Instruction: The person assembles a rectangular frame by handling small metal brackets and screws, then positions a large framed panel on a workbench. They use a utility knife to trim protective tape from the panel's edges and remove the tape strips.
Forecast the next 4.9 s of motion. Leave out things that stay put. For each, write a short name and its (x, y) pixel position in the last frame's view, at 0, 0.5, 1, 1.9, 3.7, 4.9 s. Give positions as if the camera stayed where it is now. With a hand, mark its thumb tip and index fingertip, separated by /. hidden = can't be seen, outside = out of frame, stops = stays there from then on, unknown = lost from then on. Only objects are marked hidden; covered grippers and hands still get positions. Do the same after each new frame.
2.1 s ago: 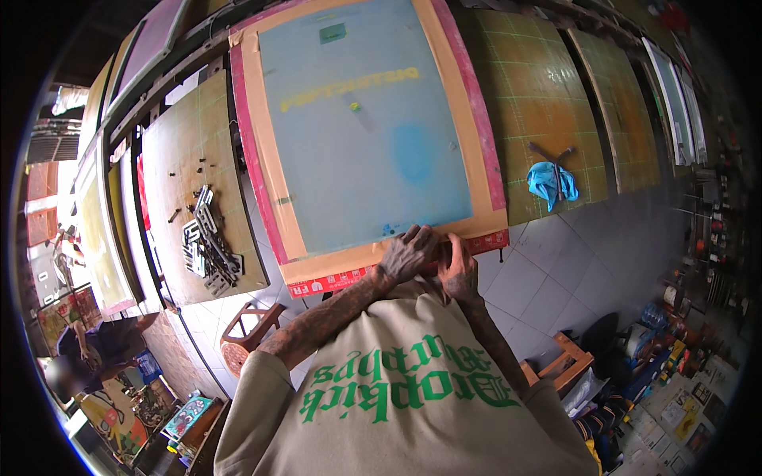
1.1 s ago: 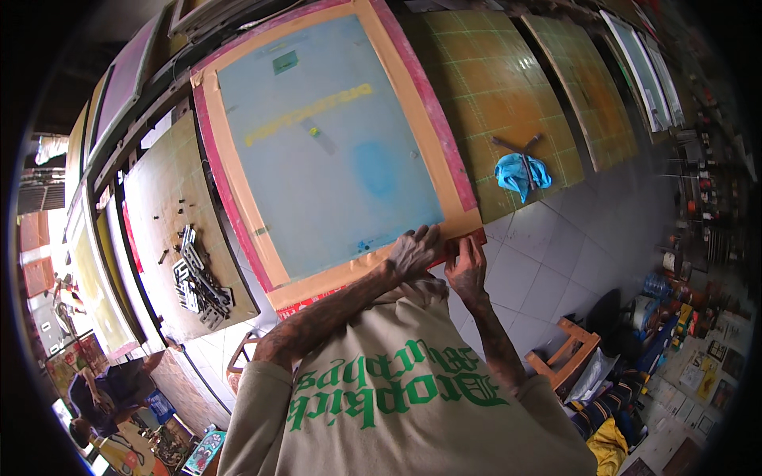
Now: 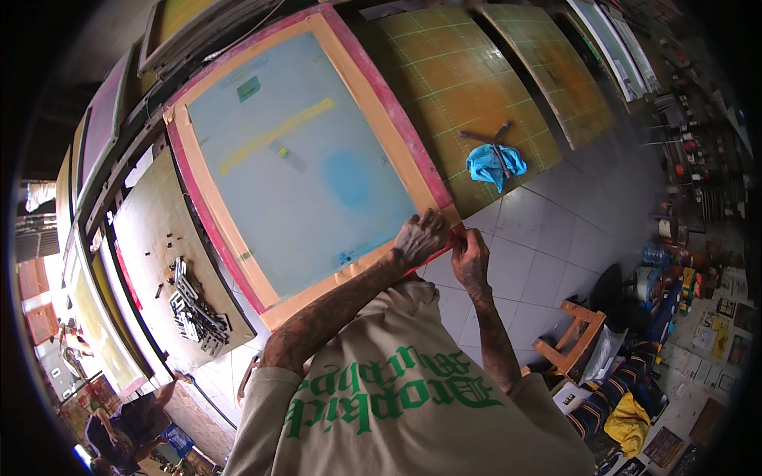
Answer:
long tan tape strip: (366, 264) (366, 264) (366, 264) (360, 261) (355, 268) (269, 250)
long tan tape strip: (383, 121) (383, 121) (383, 121) (380, 118) (381, 117) (272, 137)
small thin utility blade: (463, 228) (462, 226) (461, 224) (459, 224) (455, 181) (463, 179)
left hand: (441, 236)/(438, 228) (446, 231)/(447, 222) (454, 228)/(450, 213) (447, 217)/(443, 208) (428, 226)/(425, 220) (215, 200)/(208, 216)
right hand: (460, 237)/(461, 234) (461, 235)/(461, 231) (457, 235)/(462, 231) (455, 237)/(463, 234) (456, 186)/(459, 184) (458, 187)/(463, 182)

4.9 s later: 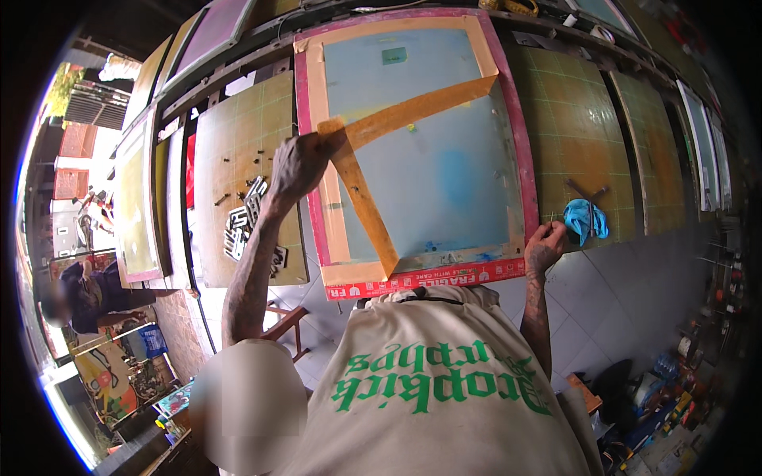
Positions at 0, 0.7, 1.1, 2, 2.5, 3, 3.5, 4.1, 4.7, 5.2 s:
long tan tape strip: (366, 208) (359, 216) (364, 210) (364, 219) (355, 206) (335, 191) (244, 177) hidden (132, 125) (520, 141)
left hand: (340, 138)/(320, 150) (328, 129)/(320, 136) (338, 160)/(331, 158) (360, 186)/(328, 166) (385, 262)/(344, 241) (333, 265)/(328, 271) (189, 215)/(188, 211) (102, 46)/(112, 30) (135, 137)/(143, 127) (506, 138)/(511, 135)

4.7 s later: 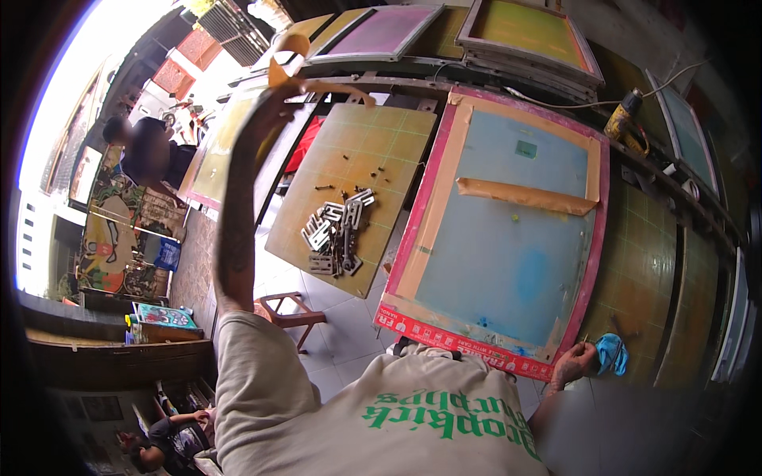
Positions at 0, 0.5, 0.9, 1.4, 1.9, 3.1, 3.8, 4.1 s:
long tan tape strip: (292, 74) (604, 268) (627, 279) (637, 273) stops
long tan tape strip: (527, 196) (527, 196) (527, 196) (503, 218) (521, 184) (497, 166) (654, 282) (627, 268)
small thin utility blade: (586, 340) (586, 338) (584, 338) (615, 245) hidden (621, 189) (727, 268) hidden
left hand: (291, 87)/(300, 82) (587, 260)/(591, 258) (640, 270)/(628, 254) (587, 213)/(581, 195) (577, 193)/(576, 189) (494, 161)/(486, 171) (595, 218)/(592, 193) (472, 106)/(452, 97)
right hand: (584, 345)/(586, 344) (582, 342)/(586, 343) (579, 343)/(582, 345) (612, 252)/(612, 253) (603, 198)/(605, 201) (618, 194)/(617, 193) (717, 269)/(719, 272) (661, 254)/(664, 256)

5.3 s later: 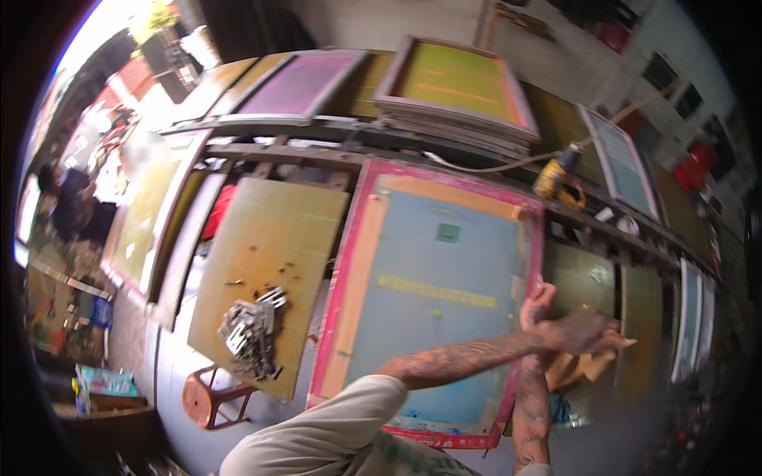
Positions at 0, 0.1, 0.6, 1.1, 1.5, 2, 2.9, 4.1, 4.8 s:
short tan tape scrap: (616, 343) (604, 344) (579, 315) (600, 327) (591, 321) stops
medium tan tape strip: (455, 196) (455, 196) (455, 196) (455, 196) (455, 196) (459, 195) (561, 359) stops
left hand: (606, 341)/(603, 336) (606, 323)/(600, 316) (551, 316)/(545, 315) (406, 217)/(407, 201) (398, 208)/(393, 190) (402, 204)/(389, 183) (388, 244)/(386, 219) (364, 329)/(365, 303) (367, 327)/(368, 302)
right hand: (569, 323)/(569, 323) (580, 335)/(580, 335) (572, 308)/(574, 309) (588, 330)/(588, 331) (566, 267)/(558, 265) (507, 214)/(507, 213) (573, 362)/(574, 359) (488, 369)/(494, 371) (492, 376)/(493, 371)

